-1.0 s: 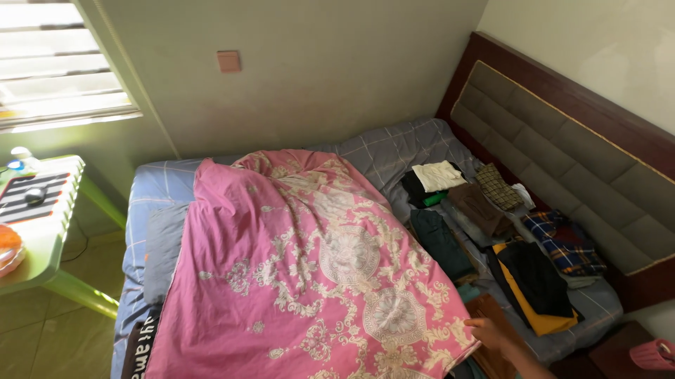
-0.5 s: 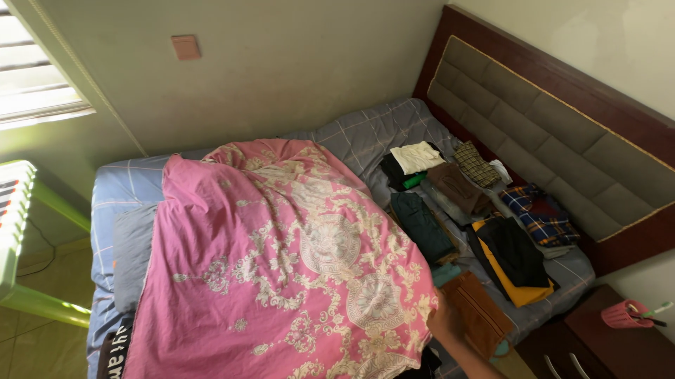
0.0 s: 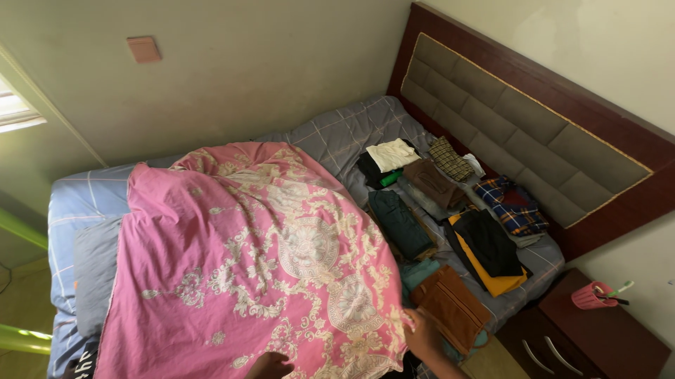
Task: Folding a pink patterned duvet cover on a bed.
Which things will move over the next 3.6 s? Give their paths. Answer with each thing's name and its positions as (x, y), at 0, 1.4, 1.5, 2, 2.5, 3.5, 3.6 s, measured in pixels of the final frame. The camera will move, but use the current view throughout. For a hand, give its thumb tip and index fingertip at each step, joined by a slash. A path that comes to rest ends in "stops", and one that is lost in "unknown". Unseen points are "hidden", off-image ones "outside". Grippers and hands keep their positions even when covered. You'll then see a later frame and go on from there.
pink patterned duvet cover: (251, 265) (253, 274) (250, 273) (242, 268) (239, 267) (242, 274) (242, 276)
left hand: (292, 368)/(288, 360) (276, 378)/outside (289, 357)/(290, 362) (342, 325)/(340, 333) (356, 319)/(350, 325) (368, 345)/(365, 319) (357, 328)/(355, 326)
right hand: (404, 324)/(407, 309) (349, 346)/(349, 326) (343, 344)/(344, 326) (340, 353)/(342, 338) (357, 353)/(362, 341) (371, 319)/(373, 306) (369, 335)/(368, 332)

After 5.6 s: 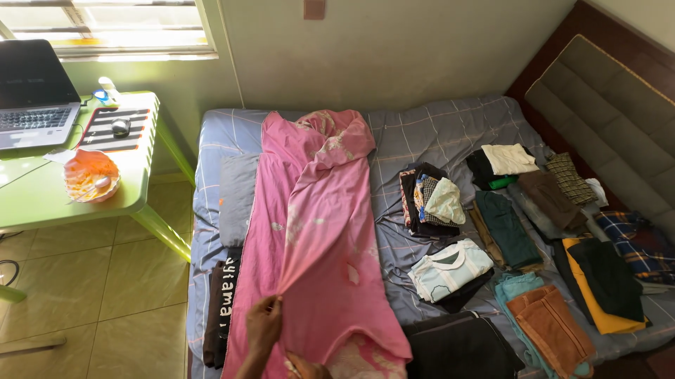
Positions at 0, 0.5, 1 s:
left hand: (278, 298)/(278, 297) (232, 331)/(229, 331) (241, 354)/(221, 359)

